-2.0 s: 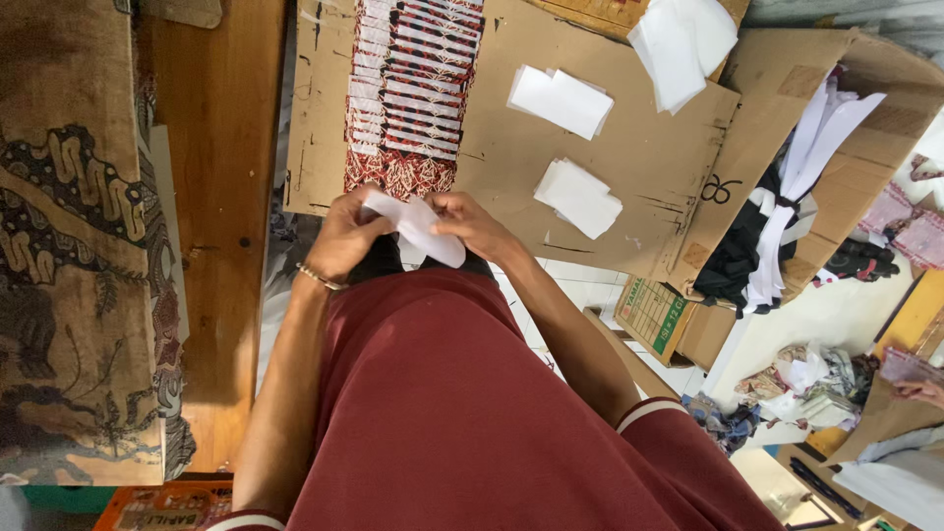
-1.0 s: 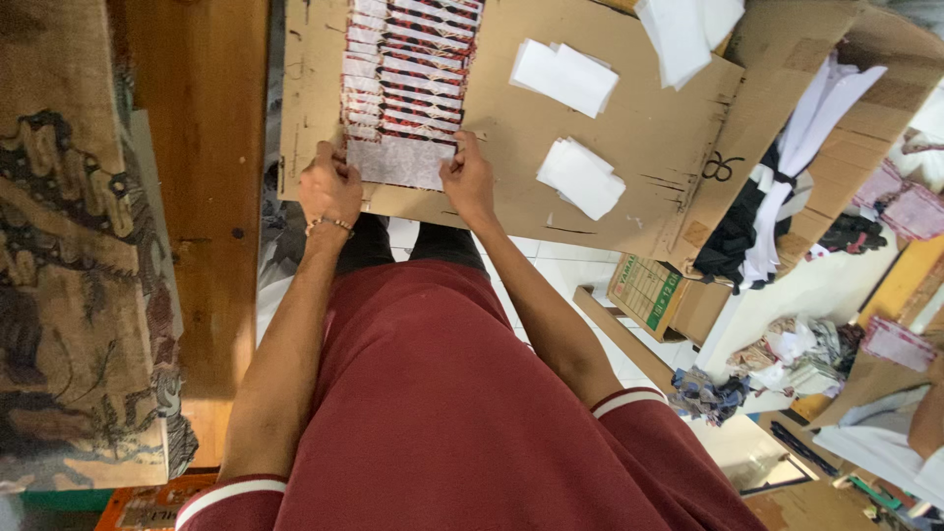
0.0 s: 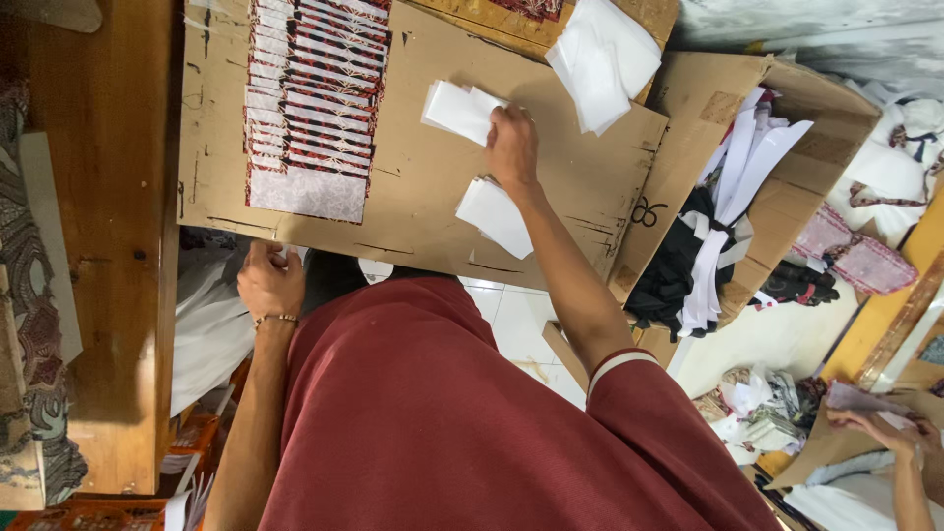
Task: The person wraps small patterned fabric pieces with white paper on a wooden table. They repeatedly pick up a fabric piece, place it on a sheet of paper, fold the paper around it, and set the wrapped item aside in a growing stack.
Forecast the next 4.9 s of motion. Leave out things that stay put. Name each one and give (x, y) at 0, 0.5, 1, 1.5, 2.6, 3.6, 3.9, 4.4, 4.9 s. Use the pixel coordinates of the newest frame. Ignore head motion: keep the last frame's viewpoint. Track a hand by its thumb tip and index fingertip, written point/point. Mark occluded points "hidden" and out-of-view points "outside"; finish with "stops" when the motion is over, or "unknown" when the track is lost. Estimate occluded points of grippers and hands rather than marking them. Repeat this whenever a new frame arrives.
white paper sheet: hidden (501, 133) (412, 193) (345, 230) (451, 133) hidden hidden hidden hidden
stack of white paper strips: (465, 112) (465, 112) (465, 112) (465, 112) (465, 112) (469, 126) (464, 127) (496, 132) (516, 134)
left hand: (292, 249)/(278, 250) (401, 225)/(378, 198) (429, 202)/(427, 190) (350, 239)/(351, 227) (423, 133)/(413, 110) (440, 133)/(425, 106) (441, 142)/(426, 115) (446, 145)/(431, 121) (341, 169)/(327, 154)
right hand: (498, 129)/(495, 124) (509, 172)/(512, 167) (439, 232)/(438, 214) (363, 261)/(353, 234) (469, 161)/(479, 152) (506, 123)/(507, 89) (486, 137)/(502, 99) (523, 136)/(528, 100) outside

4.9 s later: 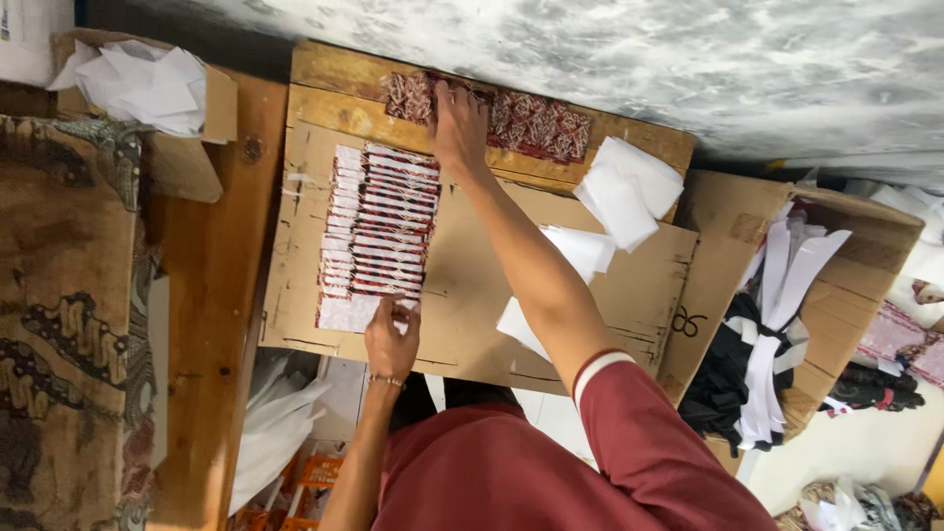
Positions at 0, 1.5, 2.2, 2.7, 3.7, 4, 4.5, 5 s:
red patterned fabric piece: (469, 112) (363, 359) (369, 335) (369, 323) stops
white paper sheet: hidden hidden hidden hidden (599, 282) (617, 325) (402, 390) (352, 377)
left hand: (415, 310)/(403, 298) (353, 360)/(362, 350) (323, 335)/(317, 325) (334, 327)/(313, 320) (437, 354)/(426, 346) (552, 359)/(522, 313) (403, 370)/(398, 355) (344, 361)/(343, 352)
right hand: (433, 120)/(442, 85) (389, 380)/(384, 355) (404, 335)/(407, 322) (496, 302)/(508, 285) (614, 273)/(618, 271) (616, 338)/(622, 335) (423, 388)/(422, 362) (380, 365)/(375, 349)

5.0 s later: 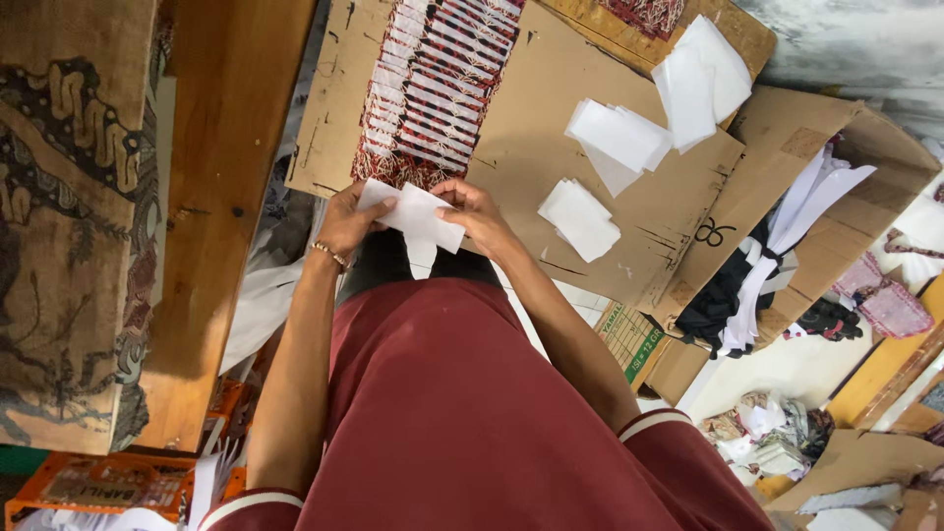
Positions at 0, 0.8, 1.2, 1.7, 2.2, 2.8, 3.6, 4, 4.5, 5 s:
white paper sheet: (413, 214) (415, 169) (441, 143) (441, 143) (441, 143) (441, 143) hidden hidden hidden hidden
red patterned fabric piece: hidden hidden hidden outside outside (506, 180) (404, 186) stops
left hand: (389, 204)/(388, 194) (380, 167)/(366, 149) (395, 165)/(365, 149) (397, 171)/(370, 162) (459, 115)/(435, 109) (513, 197)/(519, 179) (371, 172)/(359, 154) (375, 176)/(344, 148) (386, 194)/(365, 175) (469, 192)/(451, 174)
right hand: (436, 213)/(431, 195) (457, 170)/(460, 158) (537, 121)/(549, 100) outside outside (531, 208)/(550, 150) (448, 196)/(453, 176) (495, 191)/(511, 168) (647, 155)/(656, 147) (697, 173)/(704, 169)

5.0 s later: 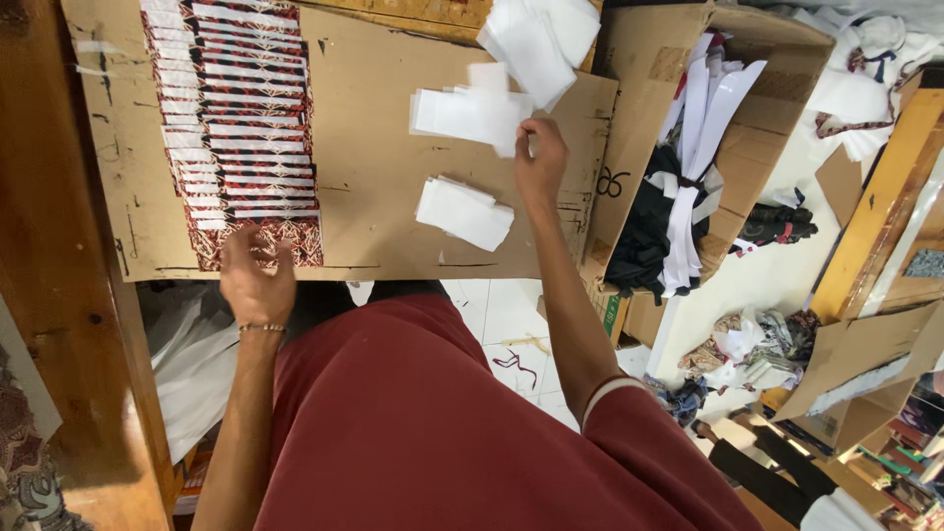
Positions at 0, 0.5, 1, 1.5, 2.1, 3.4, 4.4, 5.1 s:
white paper sheet: (494, 106) (335, 275) (280, 276) (254, 244) (271, 240) stops
stack of white paper strips: (462, 117) (462, 117) (462, 117) (462, 117) (462, 117) (541, 181) (490, 229) (483, 224)
small stack of white papers: (465, 214) (465, 214) (465, 214) (465, 214) (465, 214) (494, 216) (478, 244) hidden
left hand: (287, 237)/(257, 227) (305, 250)/(308, 207) (223, 291)/(209, 267) (190, 258)/(168, 243) (208, 256)/(175, 251) (483, 208)/(463, 187) (481, 243)/(479, 228) (462, 235)/(431, 216)
right hand: (522, 131)/(524, 125) (346, 256)/(349, 254) (296, 273)/(292, 253) (287, 240)/(283, 218) (409, 175)/(420, 147) (559, 202)/(560, 179) (511, 240)/(505, 203) (554, 102)/(574, 71)

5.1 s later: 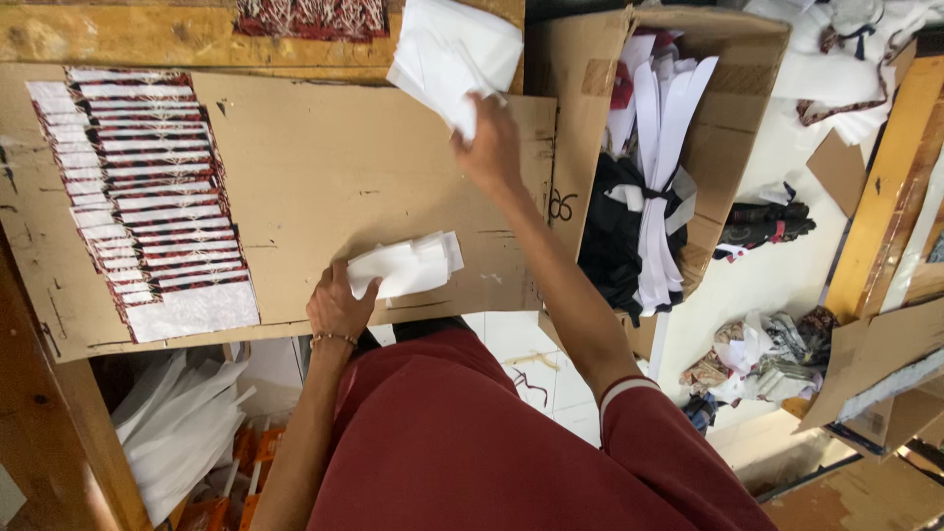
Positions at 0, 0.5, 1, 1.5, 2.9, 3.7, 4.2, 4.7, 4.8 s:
stack of white paper strips: (407, 265) (407, 262) (411, 255) (415, 256) (395, 291) (399, 293) (381, 285) (416, 283) (421, 277)
large loose pile of white papers: (454, 59) (449, 54) (453, 31) (439, 53) (443, 345) (390, 289) hidden hidden hidden
left hand: (378, 282)/(345, 267) (379, 277)/(347, 260) (380, 274)/(343, 250) (379, 278)/(357, 257) (410, 357)/(410, 321) (369, 301)/(358, 272) (376, 305)/(343, 270) (390, 299)/(372, 274) (395, 293)/(380, 267)
right hand: (455, 132)/(469, 97) (456, 94)/(459, 77) (474, 50)/outside (450, 87)/(450, 59) (412, 281)/(390, 274) (409, 297)/(399, 264) (409, 311)/(394, 254) (404, 311)/(389, 266) (407, 305)/(399, 260)

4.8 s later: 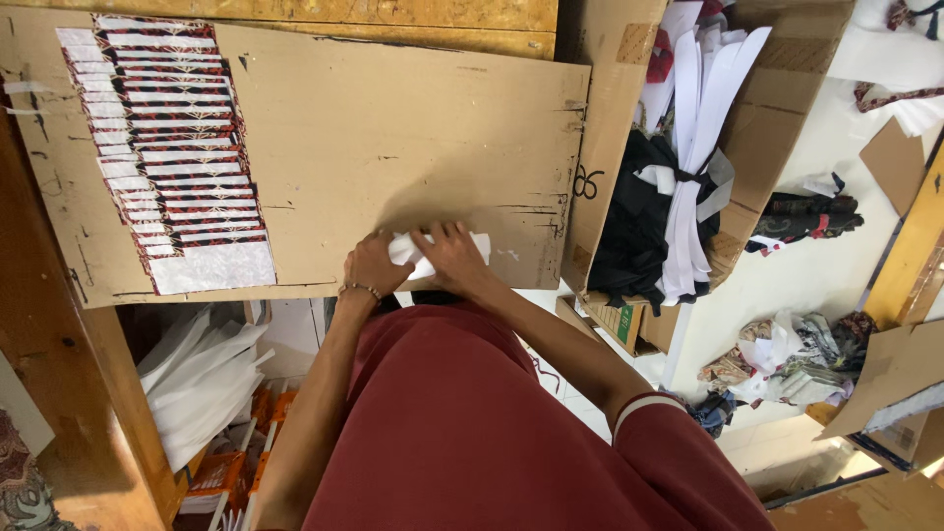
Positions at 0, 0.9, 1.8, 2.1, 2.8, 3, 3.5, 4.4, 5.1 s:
stack of white paper strips: (437, 251) (481, 163) stops
red patterned fabric piece: hidden outside outside outside outside (296, 38) (303, 80) (306, 68) (306, 68)
left hand: (409, 265)/(396, 239) (400, 227)/(382, 197) (301, 201)/(286, 177) (297, 203)/(285, 177) outside (288, 30)/(293, 16) (229, 59)/(211, 41) (283, 90)/(243, 48) (375, 148)/(333, 87)
right hand: (422, 279)/(415, 232) (443, 114)/(468, 47) outside outside outside (296, 40)/outside (333, 71)/(336, 63) (451, 141)/(456, 122) (504, 178)/(505, 170)

